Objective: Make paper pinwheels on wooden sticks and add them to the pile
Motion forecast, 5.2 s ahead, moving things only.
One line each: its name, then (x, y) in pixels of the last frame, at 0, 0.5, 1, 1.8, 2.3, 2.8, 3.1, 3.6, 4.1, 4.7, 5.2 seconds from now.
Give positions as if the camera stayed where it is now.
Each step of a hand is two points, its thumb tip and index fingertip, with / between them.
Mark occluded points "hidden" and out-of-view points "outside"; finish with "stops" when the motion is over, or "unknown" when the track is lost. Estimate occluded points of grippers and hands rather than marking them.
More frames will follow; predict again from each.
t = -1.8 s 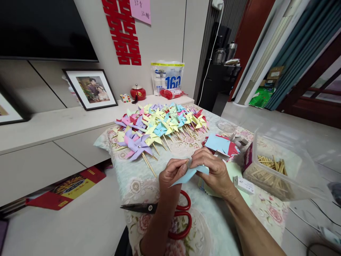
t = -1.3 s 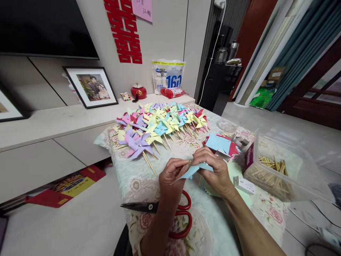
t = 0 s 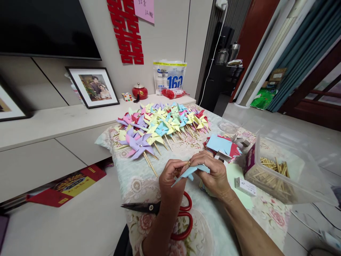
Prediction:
left hand: (189, 168)/(189, 164) (188, 169)/(189, 165) (185, 169)/(189, 165) (186, 166)/(188, 163) (186, 169)/(189, 165) (186, 168)/(188, 164) (186, 169)/(188, 165) (185, 170)/(188, 166) (180, 171)/(187, 166) stops

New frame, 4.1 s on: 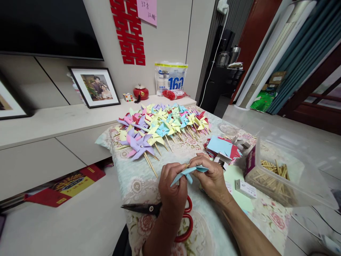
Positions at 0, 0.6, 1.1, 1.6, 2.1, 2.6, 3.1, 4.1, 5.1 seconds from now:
light blue paper pinwheel: (188, 172) (187, 172) (187, 170) (191, 170) (193, 159) (193, 159) (192, 162) (192, 163) (193, 164)
left hand: (181, 172)/(187, 167) (179, 174)/(187, 167) (180, 172)/(188, 167) (182, 174)/(189, 167) (200, 165)/(194, 163) (200, 169)/(193, 162) (197, 161)/(191, 161) (198, 163)/(193, 163) (198, 167)/(195, 166)
right hand: (190, 167)/(190, 170) (190, 167)/(187, 165) (190, 164)/(189, 164) (194, 164)/(191, 166) (211, 150)/(209, 141) (206, 155)/(203, 149) (202, 165)/(200, 160) (203, 159)/(197, 156) (198, 165)/(190, 159)

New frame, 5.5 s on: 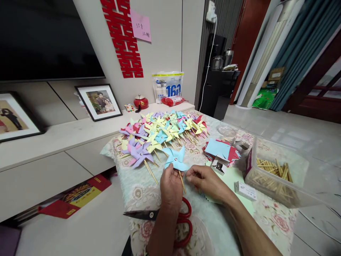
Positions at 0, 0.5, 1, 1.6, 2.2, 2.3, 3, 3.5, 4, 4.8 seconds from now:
light blue paper pinwheel: (175, 159) (177, 155) (176, 156) (181, 151) (178, 157) (178, 157) (177, 157) (176, 158) (196, 135) (184, 126)
wooden stick: (182, 181) (183, 175) (183, 176) (186, 170) (185, 177) (185, 177) (185, 176) (184, 177) (195, 154) (191, 137)
left hand: (174, 162)/(174, 163) (180, 163)/(177, 162) (181, 164)/(176, 162) (180, 165)/(165, 158) (180, 165)/(174, 163) (180, 166)/(174, 163) (179, 166)/(176, 167) (176, 167)/(176, 168) (179, 171)/(180, 165) (185, 179)/(188, 172)
right hand: (188, 177)/(188, 180) (180, 188)/(187, 190) (181, 190)/(188, 192) (185, 180)/(190, 184) (184, 183)/(190, 186) (184, 183)/(191, 186) (185, 182)/(190, 186) (185, 183)/(191, 187) (195, 163)/(196, 168) (192, 141)/(194, 138)

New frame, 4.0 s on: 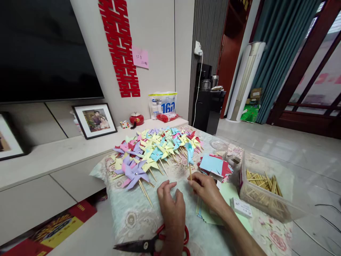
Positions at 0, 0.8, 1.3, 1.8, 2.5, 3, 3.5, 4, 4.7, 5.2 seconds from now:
light blue paper pinwheel: (190, 152) (179, 142) (174, 147) stops
wooden stick: (190, 171) (186, 153) (179, 157) stops
left hand: (176, 190)/(176, 184) (181, 199)/(184, 190) (181, 200)/(185, 191) (181, 199)/(185, 191) (182, 196)/(184, 190) stops
right hand: (191, 181)/(192, 186) (187, 157)/(188, 154) (180, 162)/(182, 158) (181, 162)/(182, 159) (184, 163)/(185, 159) (219, 158)/(219, 155) (227, 173)/(216, 168) (224, 170)/(214, 167) (223, 166)/(220, 166) (224, 164)/(225, 167)

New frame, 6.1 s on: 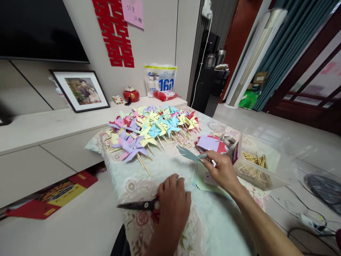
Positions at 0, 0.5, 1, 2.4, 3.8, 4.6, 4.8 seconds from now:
light blue paper square: (191, 155) (189, 217) (194, 219) (192, 226) (193, 221) stops
left hand: (183, 191)/(184, 181) (166, 215)/(171, 193) (182, 234)/(187, 231) (178, 233)/(179, 223) (188, 240)/(195, 227) (193, 243)/(197, 229) (191, 245)/(196, 228)
right hand: (202, 158)/(200, 162) (208, 209)/(198, 212) (210, 216)/(200, 217) (200, 217)/(196, 199) (201, 222)/(193, 214) (205, 217)/(197, 208) (204, 218)/(197, 211)

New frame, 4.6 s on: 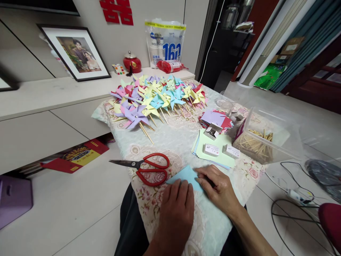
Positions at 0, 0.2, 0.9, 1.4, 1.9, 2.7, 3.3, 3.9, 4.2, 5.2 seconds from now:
left hand: (187, 195)/(192, 186) (185, 196)/(191, 186) (195, 202)/(192, 187) (196, 205)/(188, 188) (196, 205)/(189, 188) (195, 214)/(193, 189) (193, 220)/(193, 198) (189, 217)/(193, 197) (185, 216)/(190, 200) (192, 214)/(191, 189)
right hand: (200, 178)/(194, 170) (199, 178)/(193, 173) (195, 181)/(191, 174) (198, 179)/(193, 173) (199, 178)/(194, 172) (211, 172)/(205, 165) (201, 183)/(191, 182) (191, 174)/(188, 177) (188, 178)/(187, 177) (188, 178)/(185, 167)

